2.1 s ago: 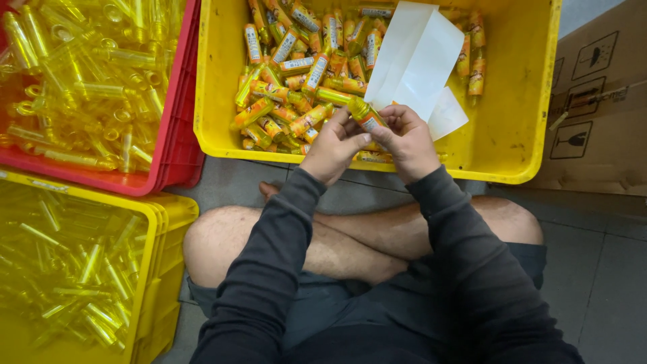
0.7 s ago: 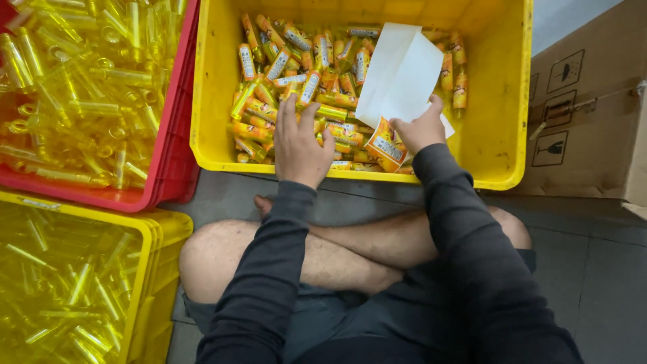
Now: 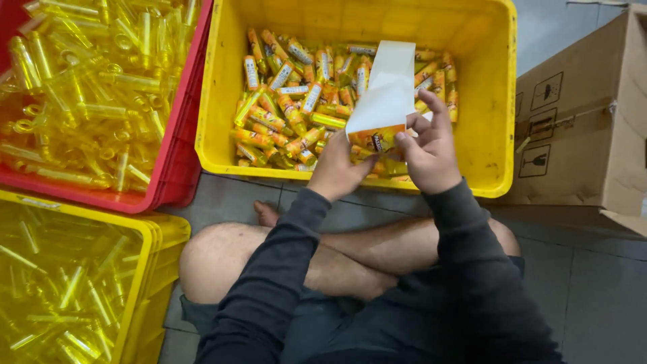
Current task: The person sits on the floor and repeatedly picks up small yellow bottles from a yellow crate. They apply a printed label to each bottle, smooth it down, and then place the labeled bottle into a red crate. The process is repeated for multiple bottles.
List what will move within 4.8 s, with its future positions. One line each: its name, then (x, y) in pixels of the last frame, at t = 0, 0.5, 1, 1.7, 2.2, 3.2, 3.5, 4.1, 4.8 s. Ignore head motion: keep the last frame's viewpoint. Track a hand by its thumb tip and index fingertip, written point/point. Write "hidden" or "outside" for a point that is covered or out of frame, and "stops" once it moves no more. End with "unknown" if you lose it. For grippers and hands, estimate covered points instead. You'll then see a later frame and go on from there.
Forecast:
white backing strip with orange labels: (385, 96) (391, 93) (391, 103) (381, 105) (380, 101) (406, 92) stops
orange printed label: (377, 140) (376, 140) (375, 158) (386, 161) (407, 152) (156, 111) (166, 120) (354, 132) (430, 144)
small yellow bottle: hidden hidden hidden hidden hidden hidden hidden (177, 111) (384, 137)
left hand: (375, 157)/(370, 131) (371, 159)/(364, 171) (370, 169)/(376, 161) (381, 172)/(385, 168) (316, 133)/(311, 117) (118, 152)/(103, 147) (96, 129)/(50, 121) (193, 115)/(158, 103) (379, 147)/(376, 135)
right hand: (404, 134)/(425, 92) (375, 163)/(375, 152) (381, 168)/(381, 150) (398, 163)/(389, 165) (384, 165)/(415, 134) (165, 111)/(171, 118) (179, 118)/(177, 120) (360, 139)/(363, 137) (428, 151)/(438, 145)

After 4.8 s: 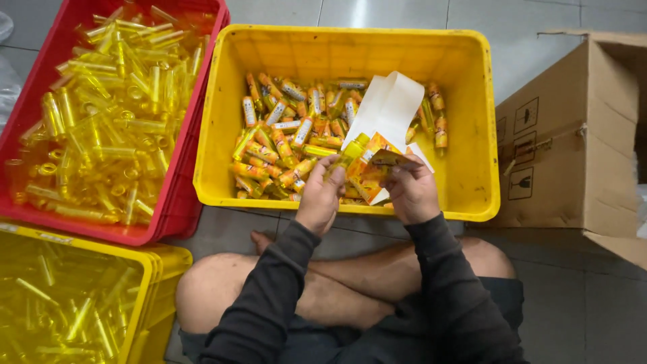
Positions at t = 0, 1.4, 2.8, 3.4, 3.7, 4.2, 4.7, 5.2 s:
orange printed label: (394, 161) (367, 170) stops
small yellow bottle: (348, 157) (330, 153) (333, 150) stops
left hand: (342, 167)/(341, 156) (328, 162)/(327, 145) (331, 155)/(326, 135) (333, 161)/(325, 140) (333, 160)/(326, 137) (333, 161)/(323, 138) stops
right hand: (393, 168)/(401, 161) (366, 165)/(370, 160) (361, 164)/(363, 158) (363, 163)/(364, 156) (364, 163)/(365, 156) (366, 163)/(367, 155) stops

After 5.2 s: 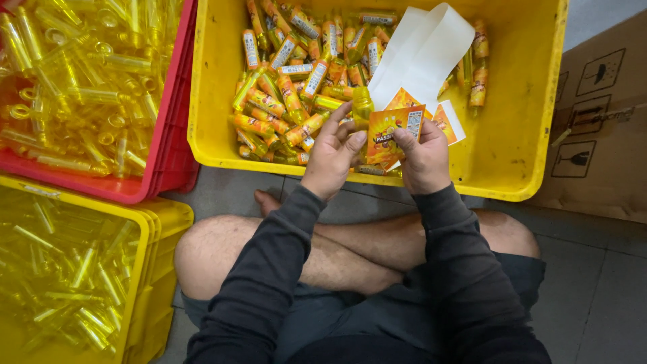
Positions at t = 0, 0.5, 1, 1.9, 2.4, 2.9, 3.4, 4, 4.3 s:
orange printed label: (394, 134) (398, 136) (393, 139) (390, 136) (387, 139) (380, 147) (379, 147) (382, 148) (376, 205)
small yellow bottle: (362, 116) (367, 118) (370, 125) (375, 128) (371, 133) (374, 142) (376, 142) (379, 142) (379, 211)
left hand: (361, 135)/(351, 103) (360, 135)/(354, 104) (363, 136)/(358, 102) (383, 169)/(367, 110) (369, 134)/(373, 120) (366, 138)/(378, 134) (374, 146)/(376, 120) (363, 136)/(365, 117) (369, 139)/(373, 131)
right hand: (400, 132)/(401, 119) (402, 132)/(403, 121) (397, 134)/(398, 122) (392, 131)/(393, 125) (384, 136)/(388, 128) (396, 126)/(393, 139) (389, 127)/(388, 139) (386, 127)/(383, 126) (377, 135)/(376, 132)

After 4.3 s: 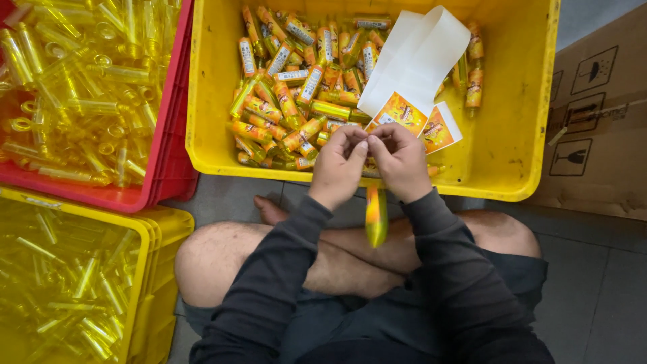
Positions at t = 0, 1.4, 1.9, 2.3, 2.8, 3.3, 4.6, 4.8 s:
white backing strip with orange labels: (411, 69) (415, 71) (419, 72) (416, 69) (411, 71) (413, 80) (424, 74) (424, 74)
orange printed label: (373, 209) hidden hidden (330, 40) stops
small yellow bottle: (376, 215) hidden hidden (328, 41) stops
orange printed label: hidden (401, 120) (404, 120) (408, 121) (404, 140) (502, 155) (200, 135) (310, 140)
left hand: (363, 143)/(367, 136) (322, 149)/(317, 135) (380, 146)/(367, 103) (383, 154)/(394, 110) (380, 151)/(396, 110) (375, 134)/(353, 96) (100, 129)/(86, 121) (160, 117)/(145, 107)
right hand: (372, 140)/(371, 136) (417, 125)/(424, 118) (414, 145)/(443, 103) (390, 142)/(395, 127) (408, 128)/(407, 129) (490, 154)/(492, 156) (211, 137)/(232, 151) (316, 139)/(321, 152)

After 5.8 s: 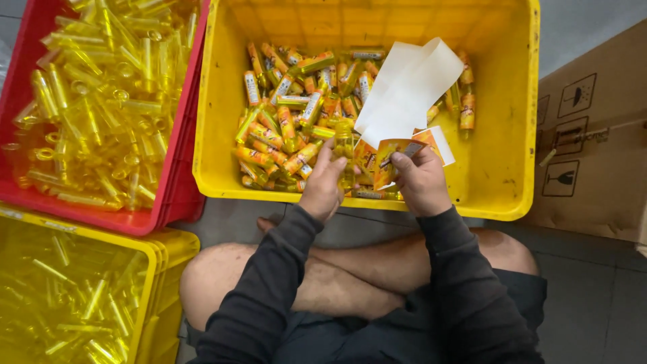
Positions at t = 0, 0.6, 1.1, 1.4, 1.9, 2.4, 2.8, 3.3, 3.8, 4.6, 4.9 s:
orange printed label: (397, 162) (363, 159) (355, 155) (353, 153) (354, 152) (354, 153) (357, 153) (355, 151) (368, 150) (369, 150) (357, 143)
small yellow bottle: (345, 149) (332, 140) (322, 136) (324, 136) (330, 135) (333, 140) (340, 143) (339, 140) (361, 138) (364, 139) (352, 135)
left hand: (342, 160)/(338, 136) (347, 158)/(347, 139) (350, 156)/(351, 135) (351, 156)/(353, 135) (349, 159)/(355, 137) (350, 164)/(357, 141) (364, 176)/(370, 153) (358, 167)/(366, 149) (371, 184)/(363, 142) (368, 172)/(367, 149) (367, 168)/(370, 149)
right hand: (399, 157)/(397, 152) (386, 160)/(387, 156) (387, 157)/(385, 159) (384, 156)/(382, 159) (381, 156)/(379, 158) (379, 155)/(376, 161) (388, 149)/(384, 163) (384, 150)/(383, 164) (390, 144)/(386, 160) (383, 144)/(382, 164) (366, 159)/(369, 154)

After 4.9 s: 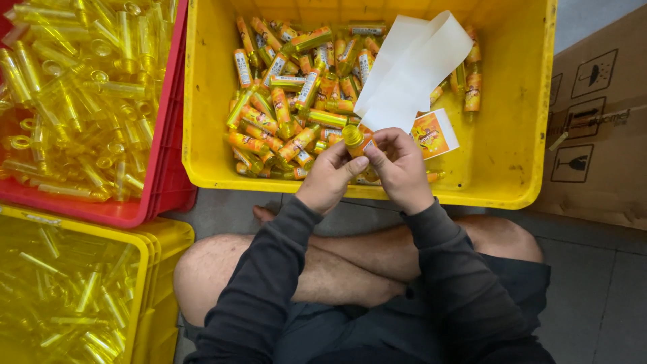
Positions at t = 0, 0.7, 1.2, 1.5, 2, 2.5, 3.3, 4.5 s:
white backing strip with orange labels: (409, 74) (409, 74) (406, 79) (399, 88) (400, 88) (405, 91) (406, 83) (405, 85)
orange printed label: (364, 150) (348, 154) (281, 93) stops
small yellow bottle: (360, 146) (340, 155) (276, 96) stops
orange printed label: hidden hidden (369, 149) (373, 153) (375, 139) (367, 155) (375, 169) (409, 145)
left hand: (368, 159)/(371, 138) (348, 151)/(341, 147) (353, 152)/(333, 104) (373, 174)/(351, 122) (365, 152)/(345, 112) (358, 168)/(361, 115) (361, 172)/(375, 123) (364, 169)/(373, 117)
right hand: (366, 149)/(369, 142) (378, 141)/(373, 130) (389, 152)/(400, 112) (400, 155)/(401, 132) (361, 169)/(371, 147) (373, 164)/(373, 150) (381, 164)/(372, 159) (419, 127)/(414, 142)

